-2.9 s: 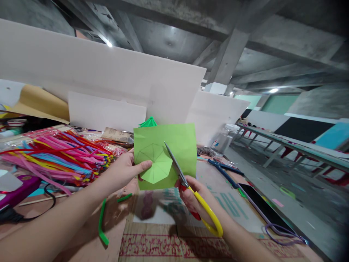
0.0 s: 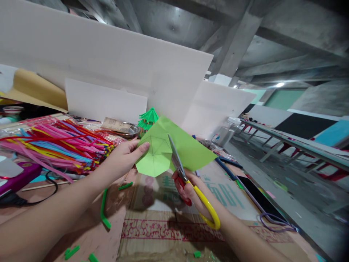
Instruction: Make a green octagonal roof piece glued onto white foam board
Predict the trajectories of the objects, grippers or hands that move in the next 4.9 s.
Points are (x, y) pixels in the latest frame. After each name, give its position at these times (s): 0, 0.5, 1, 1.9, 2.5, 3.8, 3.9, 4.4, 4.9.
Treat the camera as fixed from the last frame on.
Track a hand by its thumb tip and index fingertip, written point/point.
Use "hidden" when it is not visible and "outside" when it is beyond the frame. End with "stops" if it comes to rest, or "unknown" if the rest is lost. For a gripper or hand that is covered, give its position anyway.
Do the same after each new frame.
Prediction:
green paper octagon: (154, 156) (154, 156) (154, 156) (153, 156) (153, 156) (152, 156) (152, 156) (154, 154) (149, 149)
green paper sheet remainder: (191, 149) (191, 150) (190, 149) (188, 149) (188, 149) (185, 149) (185, 149) (188, 147) (177, 143)
left hand: (155, 144)/(156, 149) (154, 145)/(154, 150) (154, 145)/(153, 152) (156, 146)/(153, 152) (157, 146)/(152, 153) (156, 145)/(153, 153) (157, 145)/(153, 153) (156, 150)/(154, 150) (153, 142)/(150, 141)

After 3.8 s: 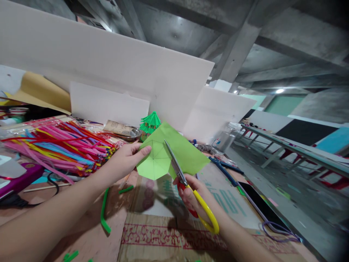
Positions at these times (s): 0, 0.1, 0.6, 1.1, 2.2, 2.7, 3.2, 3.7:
green paper octagon: (154, 159) (154, 159) (156, 157) (151, 153) (154, 158) stops
green paper sheet remainder: (187, 154) (187, 154) (189, 152) (179, 147) (183, 152) stops
left hand: (159, 148)/(155, 157) (159, 149)/(155, 156) (158, 154)/(156, 154) (155, 146)/(152, 145) (157, 153)/(157, 147) stops

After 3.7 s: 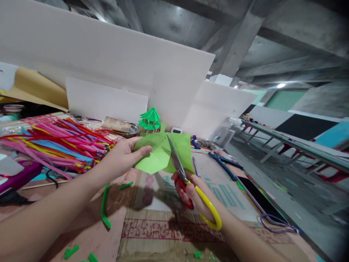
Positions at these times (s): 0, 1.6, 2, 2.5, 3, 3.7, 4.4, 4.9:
left hand: (155, 149)/(156, 143) (157, 147)/(155, 152) (155, 147)/(152, 154) stops

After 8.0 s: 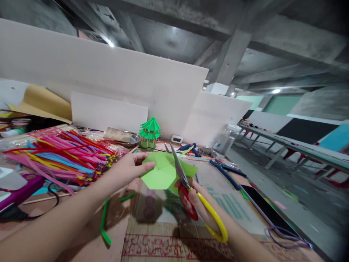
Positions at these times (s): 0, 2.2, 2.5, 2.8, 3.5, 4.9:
green paper octagon: (159, 171) (156, 165) (154, 163) (155, 166) stops
green paper sheet remainder: (187, 172) (179, 171) (175, 175) stops
left hand: (159, 164)/(159, 163) (159, 162)/(158, 162) (156, 161)/(153, 165) (157, 164)/(154, 169) (161, 166)/(156, 168) (160, 165)/(153, 171)
right hand: (189, 190)/(179, 191) (193, 192)/(177, 189) (193, 194)/(177, 189) stops

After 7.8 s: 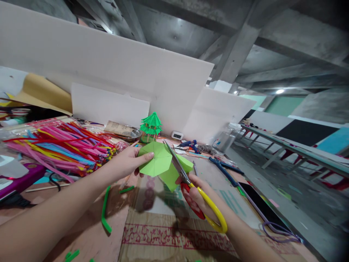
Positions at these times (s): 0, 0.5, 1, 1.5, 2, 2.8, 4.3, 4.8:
scissors with red and yellow handles: (191, 187) (191, 187) (191, 187) (191, 186) (232, 166) (220, 183) stops
green paper octagon: (155, 159) (155, 159) (155, 158) (154, 159) (155, 162) (155, 166) (158, 166) (159, 167)
green paper sheet remainder: (175, 172) (175, 172) (175, 171) (179, 172) (180, 173) (178, 173) (189, 187) hidden
right hand: (190, 189)/(177, 185) (189, 186)/(177, 185) (189, 188)/(178, 186) (188, 185)/(178, 185) (218, 163)/(216, 160) (175, 203)/(171, 167) (185, 181)/(186, 178) unknown

